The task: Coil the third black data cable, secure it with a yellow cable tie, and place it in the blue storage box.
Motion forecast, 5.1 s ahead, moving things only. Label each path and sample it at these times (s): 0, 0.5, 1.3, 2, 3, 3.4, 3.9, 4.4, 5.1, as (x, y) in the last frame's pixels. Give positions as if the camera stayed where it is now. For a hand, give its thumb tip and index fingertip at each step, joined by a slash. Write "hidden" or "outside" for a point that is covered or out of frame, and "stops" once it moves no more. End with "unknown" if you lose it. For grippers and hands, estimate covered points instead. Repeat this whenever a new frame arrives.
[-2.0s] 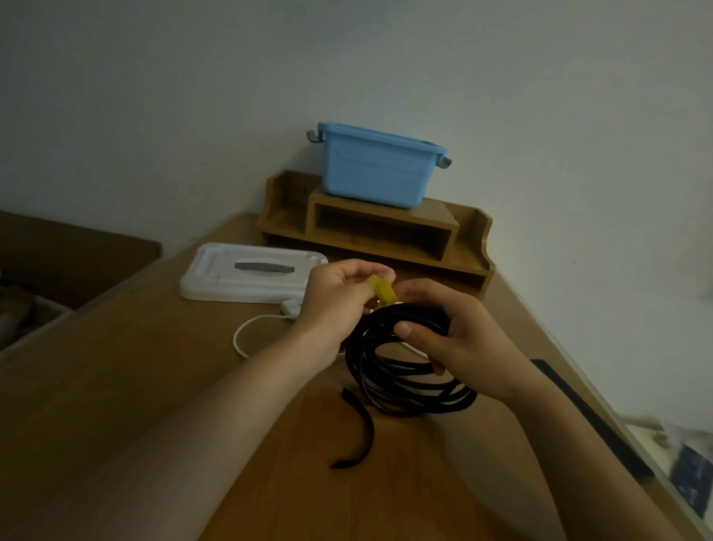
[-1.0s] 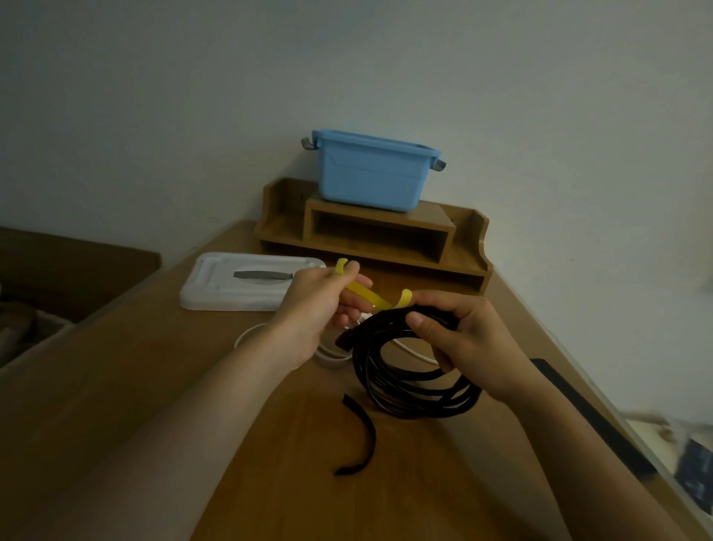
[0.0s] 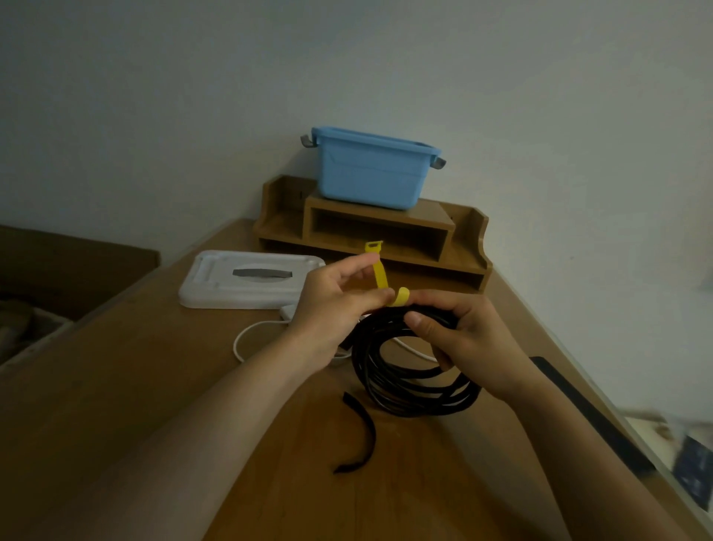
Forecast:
yellow cable tie: (382, 278) (376, 261) (404, 292) (404, 285) (393, 292) (400, 302) (411, 322) (405, 325) (394, 319)
left hand: (392, 289)/(381, 253) (378, 280)/(376, 233) (392, 286)/(414, 288) (401, 337)/(410, 282) (394, 283)/(372, 240) (405, 301)/(411, 292) (412, 332)/(415, 321) (404, 303)/(406, 292) (405, 332)/(392, 302)
right hand: (411, 317)/(392, 300) (404, 335)/(397, 311) (425, 306)/(406, 299) (412, 314)/(398, 298) (400, 319)/(401, 307) (410, 312)/(413, 301) (418, 312)/(403, 294) (411, 316)/(397, 298) (404, 318)/(406, 286)

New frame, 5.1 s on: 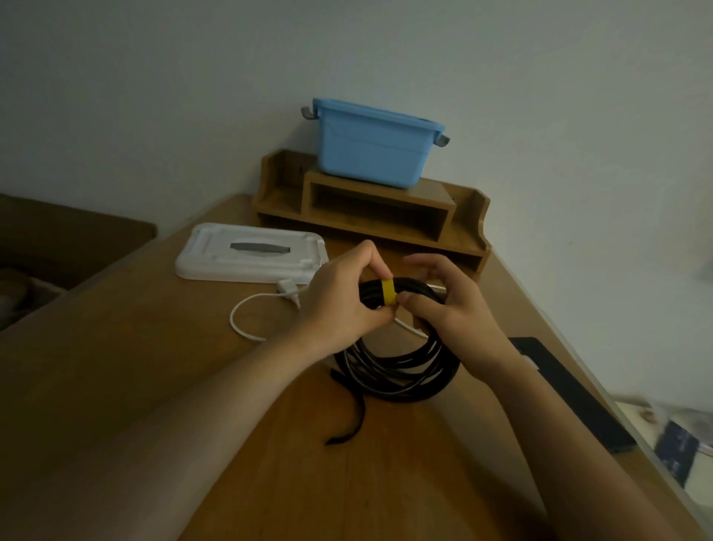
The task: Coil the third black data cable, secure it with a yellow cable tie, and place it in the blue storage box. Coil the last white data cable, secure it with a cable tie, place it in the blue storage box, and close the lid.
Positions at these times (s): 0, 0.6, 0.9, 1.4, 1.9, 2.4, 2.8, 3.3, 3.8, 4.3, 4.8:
coiled black cable: (398, 342) (418, 310) (453, 284) (432, 241) (425, 83) (383, 81) (362, 124) (374, 108) stops
yellow cable tie: (389, 292) (438, 255) (493, 248) (451, 191) (445, 21) (399, 40) (375, 99) (368, 94) (368, 94) (368, 94) hidden
blue storage box: (374, 143) (374, 143) (374, 143) (374, 143) (375, 143) (378, 132) (375, 127) (373, 144) stops
white cable: (286, 297) (286, 297) (286, 297) (286, 297) (286, 297) (286, 297) (286, 297) (286, 297) (286, 297) (286, 297) (369, 289)
left hand: (400, 306)/(387, 275) (392, 280)/(385, 256) (347, 255)/(356, 249) (356, 148)/(361, 135) (340, 142)/(340, 94) (332, 155)/(340, 140) (351, 141)/(337, 117) (359, 113)/(356, 116) (358, 114)/(352, 123) (373, 136)/(380, 140) (356, 305)/(367, 292)
right hand: (399, 292)/(402, 260) (435, 269)/(433, 249) (486, 259)/(483, 247) (444, 208)/(453, 193) (441, 39)/(450, 30) (398, 56)/(400, 54) (378, 101)/(378, 106) (379, 123)/(375, 111) (384, 134)/(378, 110) (396, 178)/(393, 159) (398, 322)/(398, 321)

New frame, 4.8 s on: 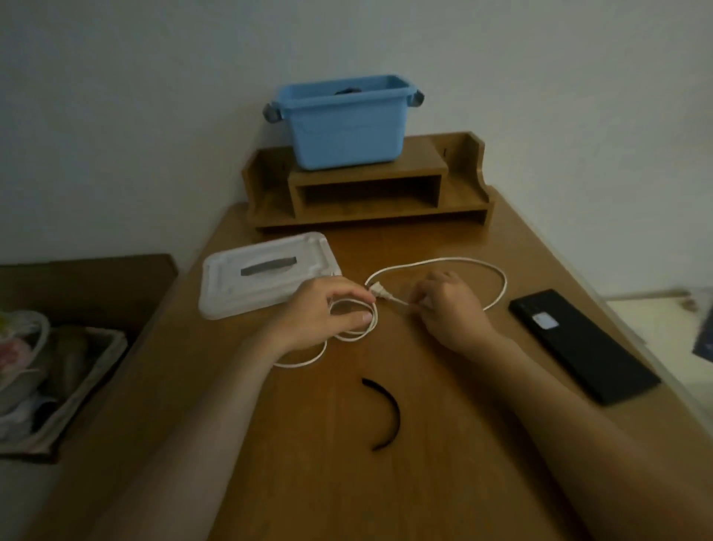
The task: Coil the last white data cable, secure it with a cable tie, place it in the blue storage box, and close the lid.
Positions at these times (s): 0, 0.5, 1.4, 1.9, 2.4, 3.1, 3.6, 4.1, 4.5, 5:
white cable: (377, 303) (375, 316) (329, 308) (356, 342) (325, 311) (307, 303) (317, 306) (370, 337) (309, 291) (270, 297)
left hand: (370, 316)/(377, 300) (408, 314)/(412, 287) (287, 259)/(302, 241) (352, 295)/(377, 297) (298, 262)/(296, 294) (246, 260)/(260, 247) (313, 271)/(322, 242) (368, 307)/(376, 344) (272, 255)/(272, 273) (237, 252)/(251, 239)
right hand: (414, 312)/(414, 311) (396, 296)/(393, 291) (411, 292)/(402, 281) (374, 318)/(370, 310) (417, 298)/(414, 298) (430, 296)/(424, 283) (389, 330)/(379, 326) (398, 303)/(407, 298) (428, 290)/(439, 292) (388, 328)/(386, 327)

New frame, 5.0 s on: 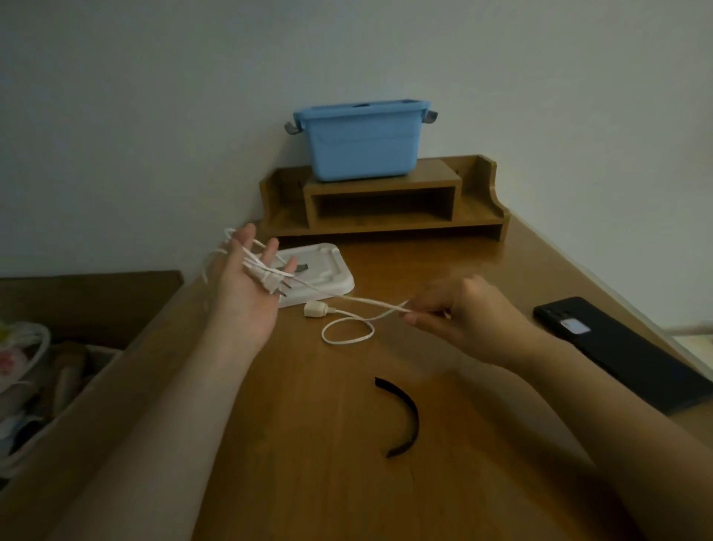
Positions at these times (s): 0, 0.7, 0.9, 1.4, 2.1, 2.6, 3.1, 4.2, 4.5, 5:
white cable: (278, 279) (386, 329) (376, 326) (366, 304) (265, 263) (330, 288) (374, 310) (374, 324) (376, 325) (395, 309)
left hand: (247, 237)/(262, 227) (377, 277)/(385, 321) (367, 261)/(363, 302) (347, 254)/(356, 279) (241, 239)/(254, 230) (342, 268)/(359, 282) (350, 255)/(360, 287) (372, 275)/(389, 316) (365, 268)/(363, 306) (378, 274)/(389, 290)
right hand: (404, 317)/(401, 319) (408, 275)/(399, 257) (394, 305)/(376, 273) (410, 280)/(406, 290) (440, 281)/(436, 276) (390, 298)/(381, 291) (412, 281)/(417, 294) (397, 280)/(386, 266) (381, 315)/(374, 325) (410, 273)/(393, 290)

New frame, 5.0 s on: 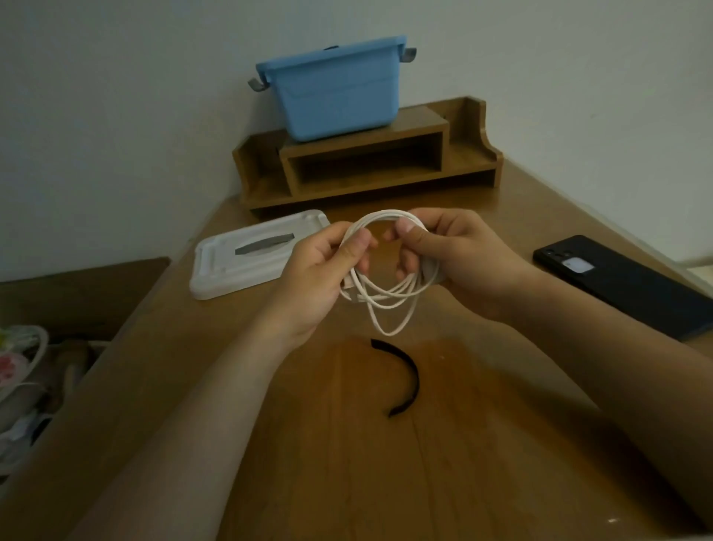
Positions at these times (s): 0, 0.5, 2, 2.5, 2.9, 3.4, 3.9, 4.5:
white cable: (387, 265) (393, 257) (398, 319) (396, 314) (388, 304) (384, 302) (386, 307) (386, 310)
black cable tie: (414, 375) (414, 375) (357, 240) (374, 257) (358, 244) (368, 244) (369, 251) (363, 252)
left hand: (364, 229)/(379, 246) (375, 241)/(384, 237) (358, 260)/(370, 234) (379, 266)/(389, 256) (366, 269)/(371, 241) (368, 272)/(378, 234) (373, 280)/(383, 245) (369, 279)/(381, 254)
right hand: (399, 225)/(383, 246) (409, 209)/(403, 242) (381, 275)/(404, 307) (389, 254)/(378, 258) (379, 287)/(367, 256) (373, 274)/(372, 267) (382, 267)/(371, 255) (372, 288)/(365, 264)

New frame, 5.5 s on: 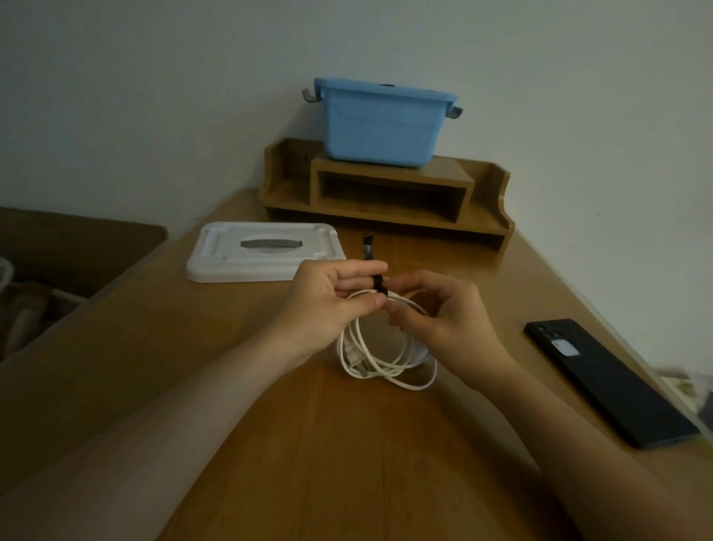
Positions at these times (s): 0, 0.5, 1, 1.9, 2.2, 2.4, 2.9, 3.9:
white cable: (385, 339) (390, 347) (401, 346) (400, 333) (399, 335) (397, 337) (398, 336) (383, 314)
black cable tie: (375, 277) (382, 294) (392, 297) (389, 294) (385, 291) (385, 291) (384, 287) hidden
left hand: (379, 302)/(384, 262) (379, 288)/(373, 231) (389, 301)/(403, 293) (394, 297)/(390, 277) (389, 301)/(385, 281) (389, 302)/(392, 277) (391, 301)/(383, 249) (366, 272)/(373, 254)
right hand: (387, 308)/(383, 287) (387, 305)/(385, 304) (394, 298)/(398, 301) (399, 287)/(394, 283) (399, 289)/(392, 287) (397, 292)/(390, 289) (397, 292)/(391, 289) (389, 298)/(371, 287)

